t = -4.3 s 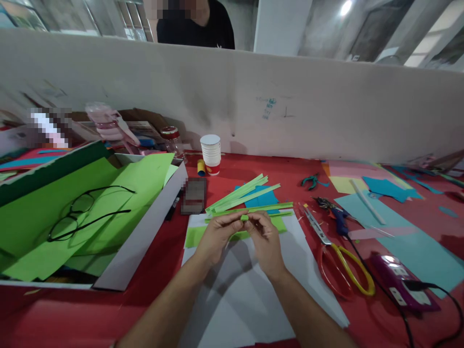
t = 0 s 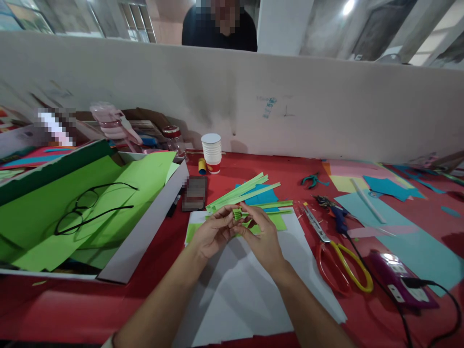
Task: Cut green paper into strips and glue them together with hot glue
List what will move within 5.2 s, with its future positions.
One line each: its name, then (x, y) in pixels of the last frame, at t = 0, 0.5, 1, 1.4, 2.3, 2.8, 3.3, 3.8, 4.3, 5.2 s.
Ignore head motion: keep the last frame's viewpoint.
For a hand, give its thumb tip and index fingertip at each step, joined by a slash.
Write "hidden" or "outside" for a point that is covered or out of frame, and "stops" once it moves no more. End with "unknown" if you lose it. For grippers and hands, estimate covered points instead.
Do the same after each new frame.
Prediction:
small folded green paper piece: (239, 216) (232, 207) (217, 202) (219, 184) (235, 185) (233, 187) (240, 205) (225, 192) (223, 188) (222, 188)
narrow folded green paper strip: (258, 214) (258, 214) (258, 214) (258, 214) (258, 214) (258, 214) (258, 214) (258, 214) (258, 214) (247, 217)
left hand: (237, 215)/(236, 207) (231, 209)/(234, 201) (226, 207)/(222, 201) (221, 191)/(221, 187) (232, 187)/(235, 180) (233, 192)/(234, 182) (241, 210)/(241, 199) (229, 196)/(228, 190) (223, 191)/(222, 192) (222, 212)/(227, 215)
right hand: (236, 225)/(239, 203) (242, 219)/(242, 205) (245, 222)/(239, 211) (241, 231)/(232, 226) (240, 232)/(232, 228) (246, 214)/(241, 209) (250, 211)/(246, 210) (234, 230)/(228, 227) (228, 243)/(224, 247) (252, 218)/(250, 210)

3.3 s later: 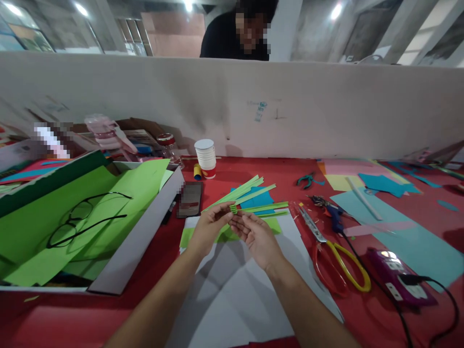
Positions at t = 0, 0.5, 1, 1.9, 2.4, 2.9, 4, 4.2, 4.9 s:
small folded green paper piece: (233, 209) (219, 196) (218, 192) stops
wide green paper strip: (231, 232) (231, 232) (231, 232) (231, 232) (231, 232) (231, 232) (231, 245) (232, 247) (234, 253)
narrow folded green paper strip: (250, 217) (250, 217) (250, 217) (240, 220) (235, 219) (239, 215) (238, 219) stops
left hand: (234, 214)/(235, 203) (223, 201)/(223, 194) (218, 195)/(217, 196) (217, 217)/(222, 219) (219, 217)/(223, 223) (215, 220)/(227, 213) (216, 242)/(221, 243) (203, 259)/(215, 256) (220, 259)/(221, 262)
right hand: (242, 214)/(239, 214) (228, 235)/(223, 231) (223, 247)/(219, 252) (247, 221)/(245, 214) (251, 217)/(249, 223) (284, 213)/(276, 202) (253, 237)/(247, 240) (259, 254)/(249, 253) (257, 255)/(260, 259)

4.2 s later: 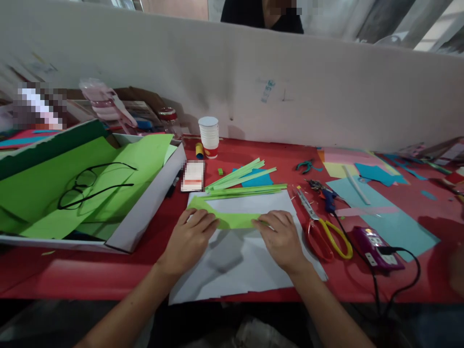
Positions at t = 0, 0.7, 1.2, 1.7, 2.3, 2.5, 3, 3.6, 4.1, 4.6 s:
left hand: (208, 227)/(219, 226) (222, 229)/(223, 232) (214, 227)/(212, 230) (201, 226)/(194, 232) (206, 238)/(222, 231) (225, 247)/(233, 228) (229, 252)/(234, 229) (214, 246)/(192, 221) (228, 232)/(237, 229) (227, 232)/(236, 229)
right hand: (259, 225)/(250, 225) (256, 228)/(259, 232) (264, 228)/(271, 231) (276, 229)/(278, 231) (273, 238)/(262, 237) (252, 247)/(249, 228) (248, 254)/(248, 230) (270, 244)/(278, 229) (244, 214)/(243, 216) (250, 216)/(246, 219)

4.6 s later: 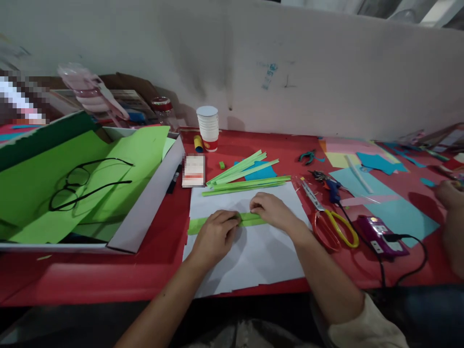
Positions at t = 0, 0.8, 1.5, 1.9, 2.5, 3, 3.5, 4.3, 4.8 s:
wide green paper strip: (239, 220) (232, 204) (228, 209) (232, 210) (233, 211) (232, 211) stops
left hand: (234, 225)/(243, 221) (237, 206)/(240, 208) (242, 206)/(244, 208) (243, 209)/(254, 208) (245, 213)/(254, 213) (242, 213)/(257, 211) (243, 213)/(259, 210) (241, 212)/(246, 210) (222, 214)/(229, 211)
right hand: (256, 208)/(252, 211) (255, 210)/(254, 203) (259, 208)/(255, 210) (273, 210)/(263, 211) (278, 213)/(267, 216) (276, 212)/(266, 213) (283, 216)/(269, 209) (244, 228)/(250, 208) (241, 228)/(243, 207)

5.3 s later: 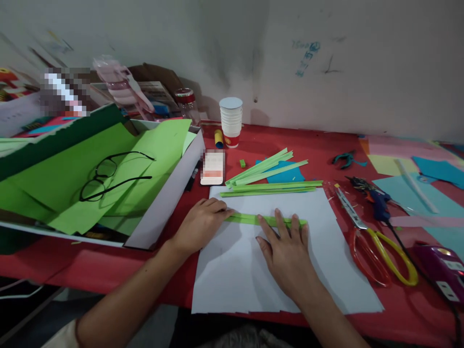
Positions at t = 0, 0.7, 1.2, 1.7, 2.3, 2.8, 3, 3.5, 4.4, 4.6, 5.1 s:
wide green paper strip: (250, 219) (250, 219) (249, 219) (251, 219) (270, 208) (276, 202) (277, 207) (277, 208) (278, 207) (279, 211) (257, 200)
left hand: (225, 216)/(234, 213) (196, 217)/(209, 213) (189, 219)/(200, 208) (213, 215)/(216, 211) (243, 189)/(235, 182) (256, 188)/(249, 183) (254, 191)/(249, 185) (251, 186)/(247, 185) (227, 172)/(225, 167) (255, 190)/(251, 187) (236, 179)/(230, 180)
right hand: (262, 238)/(259, 216) (263, 237)/(260, 217) (264, 237)/(261, 216) (263, 237)/(261, 217) (247, 194)/(245, 198) (257, 188)/(255, 195) (255, 190)/(255, 197) (254, 192)/(253, 197) (255, 193)/(257, 199) (251, 194)/(252, 200) (253, 196)/(257, 204)

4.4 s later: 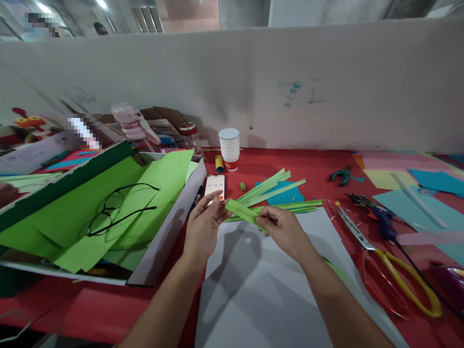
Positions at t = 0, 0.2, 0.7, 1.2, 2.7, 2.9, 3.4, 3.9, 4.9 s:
wide green paper strip: (278, 232) (280, 237) (258, 226) (251, 238) (260, 250) (260, 249) (243, 247) (243, 252) (244, 257)
left hand: (226, 201)/(225, 194) (254, 217)/(251, 213) (235, 206)/(231, 207) (229, 228)/(223, 223) (262, 276)/(268, 254) (271, 264)/(268, 258) (258, 245)/(259, 248) (258, 249)/(261, 250) (256, 264)/(263, 266)
right hand: (255, 219)/(258, 225) (252, 220)/(252, 225) (254, 222)/(258, 230) (266, 237)/(268, 244) (312, 270)/(303, 255) (311, 259)/(304, 256) (291, 258)/(292, 259) (294, 254)/(287, 255) (296, 264)/(295, 271)

